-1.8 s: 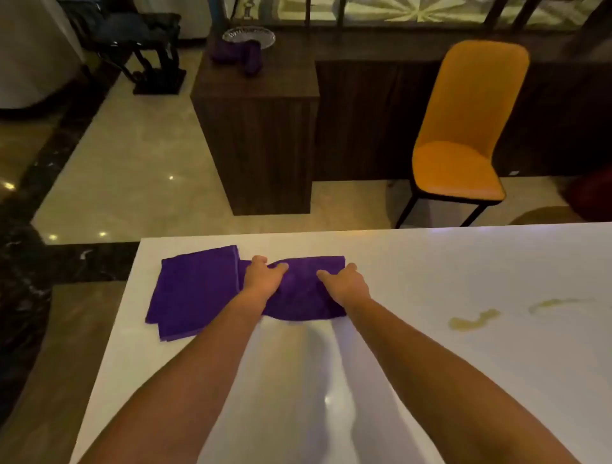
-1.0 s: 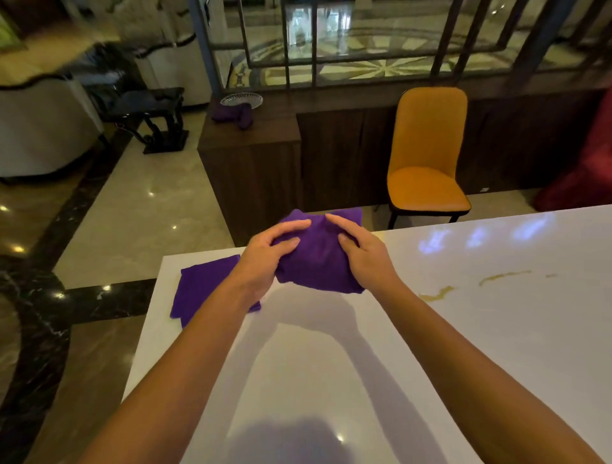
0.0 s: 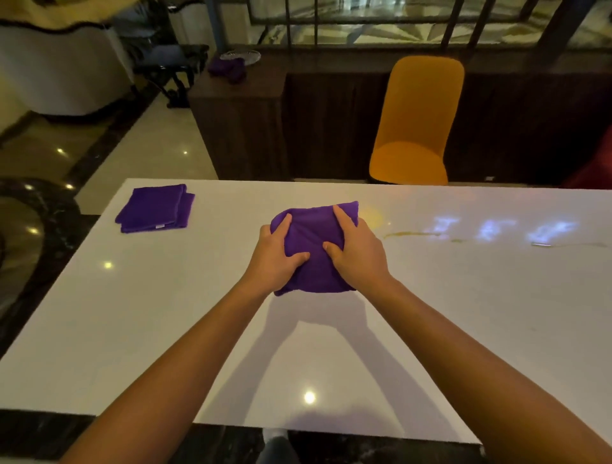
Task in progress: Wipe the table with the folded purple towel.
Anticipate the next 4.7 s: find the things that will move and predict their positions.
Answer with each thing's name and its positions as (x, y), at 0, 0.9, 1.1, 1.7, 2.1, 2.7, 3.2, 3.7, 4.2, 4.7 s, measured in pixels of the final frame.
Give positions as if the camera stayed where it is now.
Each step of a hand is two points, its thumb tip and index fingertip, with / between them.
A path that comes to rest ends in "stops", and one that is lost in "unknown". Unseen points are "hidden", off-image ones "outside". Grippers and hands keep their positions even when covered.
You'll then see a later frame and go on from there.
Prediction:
folded purple towel: (315, 249) (289, 243) (294, 242) (297, 230) (339, 269) (325, 237) (372, 254) (398, 250) (380, 227) (434, 274)
left hand: (309, 249)/(287, 210) (275, 255)/(261, 244) (254, 273)/(235, 263) (256, 268)/(237, 263) (256, 269)/(237, 263) (254, 271)/(237, 263) (316, 253)/(301, 244) (324, 254)/(303, 251) stops
right hand: (323, 236)/(337, 203) (299, 240)/(296, 217) (275, 246)/(284, 229) (282, 243)/(284, 225) (322, 286)/(323, 264) (311, 251)/(314, 232) (354, 269)/(354, 248) (386, 264)/(384, 244) (366, 237)/(366, 221) (425, 291)/(420, 268)

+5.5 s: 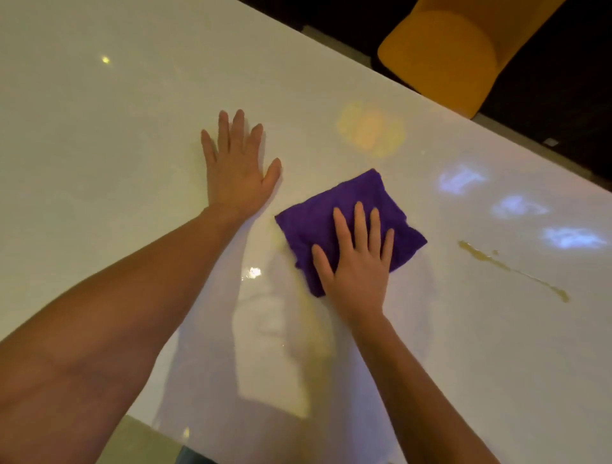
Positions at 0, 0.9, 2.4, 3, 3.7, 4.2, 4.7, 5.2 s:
folded purple towel: (348, 232) (371, 225) (528, 209) (550, 340) (550, 390) (473, 298) (465, 377) (392, 271)
left hand: (273, 159)/(252, 127) (274, 161)/(251, 129) (409, 209)/(385, 183) (411, 210)/(385, 182) (410, 209)/(384, 181) (409, 213)/(386, 183) (410, 210)/(388, 183) (194, 356)/(155, 346)
right hand: (320, 244)/(342, 213) (341, 234)/(370, 208) (502, 209)/(514, 183) (518, 333)/(538, 304) (517, 382)/(541, 355) (442, 296)/(459, 263) (433, 384)/(449, 346) (361, 283)/(372, 244)

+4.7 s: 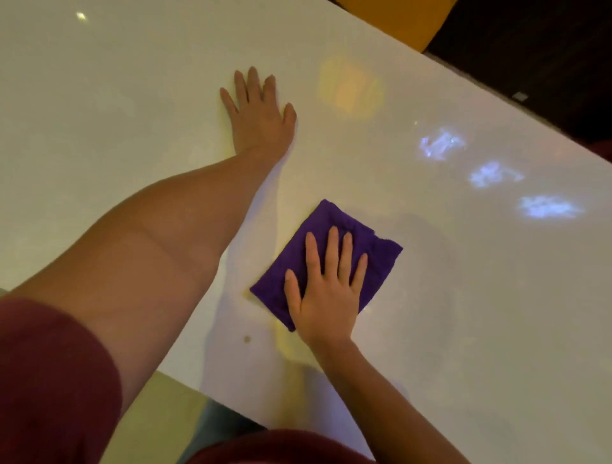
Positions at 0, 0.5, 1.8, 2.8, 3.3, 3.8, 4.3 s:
folded purple towel: (326, 265) (262, 163) (169, 232) (104, 188) (53, 174) outside (131, 135)
left hand: (284, 103)/(265, 76) (42, 224)/(3, 213) (42, 243)/(7, 235) outside outside outside outside
right hand: (293, 269)/(316, 238) (224, 170)/(243, 137) (136, 250)/(153, 207) (69, 210)/(85, 167) (8, 195)/(31, 151) outside (91, 144)/(127, 114)

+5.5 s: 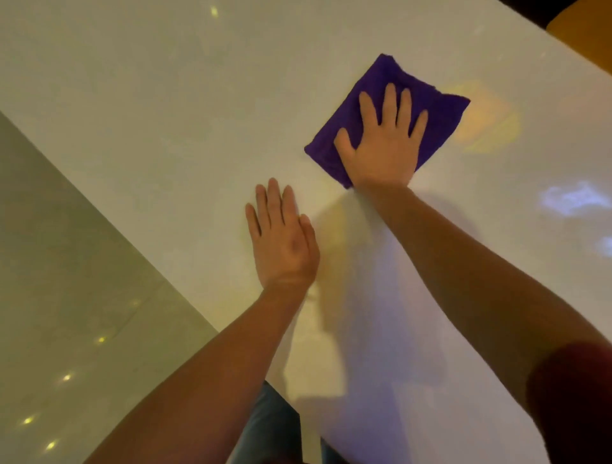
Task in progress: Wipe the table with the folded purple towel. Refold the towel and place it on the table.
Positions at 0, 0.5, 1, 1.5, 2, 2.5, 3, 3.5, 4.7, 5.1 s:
folded purple towel: (386, 122) (310, 241) (217, 108) (233, 214) (186, 40) (326, 61) (370, 225) (465, 370) (295, 282) (36, 175)
left hand: (297, 216)/(281, 188) (178, 193)/(162, 160) (129, 181)/(114, 159) (117, 150)/(113, 134) (114, 129)/(95, 115) (115, 129)/(96, 116) (206, 160)/(202, 137) (378, 233)/(371, 199) (255, 240)/(264, 250) (28, 134)/(89, 132)
right hand: (345, 126)/(371, 95) (274, 249)/(304, 214) (180, 119)/(213, 86) (201, 231)/(226, 194) (151, 52)/(177, 25) (292, 57)/(333, 37) (333, 217)/(374, 195) (422, 369)/(444, 328) (296, 245)/(297, 219) (52, 75)/(34, 89)

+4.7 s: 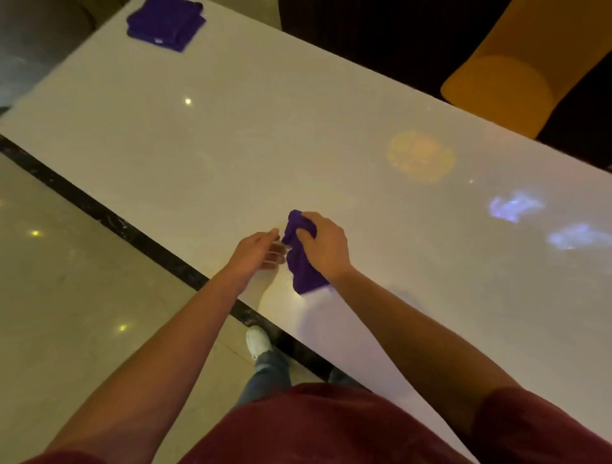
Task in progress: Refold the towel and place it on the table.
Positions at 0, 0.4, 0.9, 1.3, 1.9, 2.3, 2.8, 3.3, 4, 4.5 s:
folded purple towel: (306, 253) (195, 194) (155, 121) (153, 65) (165, 45) (197, 32) (237, 57) (239, 57) (245, 61) (245, 61)
folded purple towel with white tag: (165, 23) (165, 23) (165, 23) (165, 23) (165, 23) (165, 23) (165, 23) (165, 23) (175, 32) outside
left hand: (276, 231)/(281, 240) (171, 171)/(186, 172) (115, 76)/(128, 79) (107, 18)/(103, 10) outside outside (208, 34)/(214, 6) (217, 44)/(226, 29) outside outside
right hand: (303, 229)/(300, 215) (189, 142)/(172, 151) (131, 87)/(141, 107) (151, 59)/(159, 71) (150, 12)/(168, 4) (188, 15)/(192, 5) (219, 54)/(246, 36) (226, 35)/(249, 31) (171, 11)/(195, 6) outside

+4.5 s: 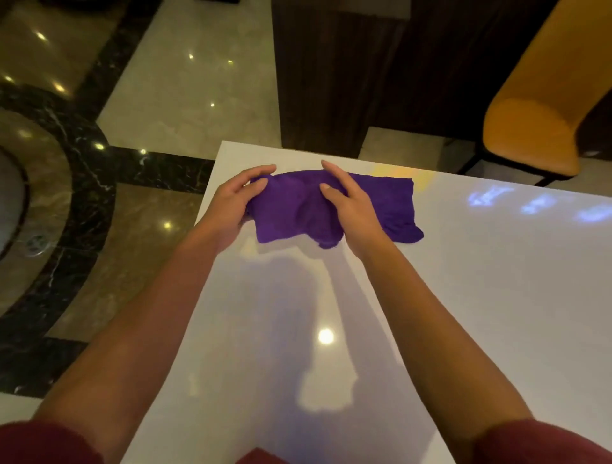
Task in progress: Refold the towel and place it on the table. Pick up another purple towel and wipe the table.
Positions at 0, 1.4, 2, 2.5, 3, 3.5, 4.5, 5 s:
folded purple towel with white tag: (296, 207) (451, 312) (472, 409) (428, 283) (496, 338) (517, 399) (599, 440) (482, 328)
left hand: (266, 182)/(273, 166) (358, 373)/(332, 356) (353, 376)/(331, 355) (356, 377)/(333, 357) (426, 381)/(396, 372) (425, 391)/(398, 372) (521, 440)/(488, 426) (513, 443)/(479, 431)
right hand: (323, 182)/(320, 162) (429, 310)/(447, 283) (449, 425)/(444, 379) (417, 302)/(412, 266) (493, 364)/(478, 324) (512, 429)/(498, 384) outside/(580, 440) (490, 361)/(470, 323)

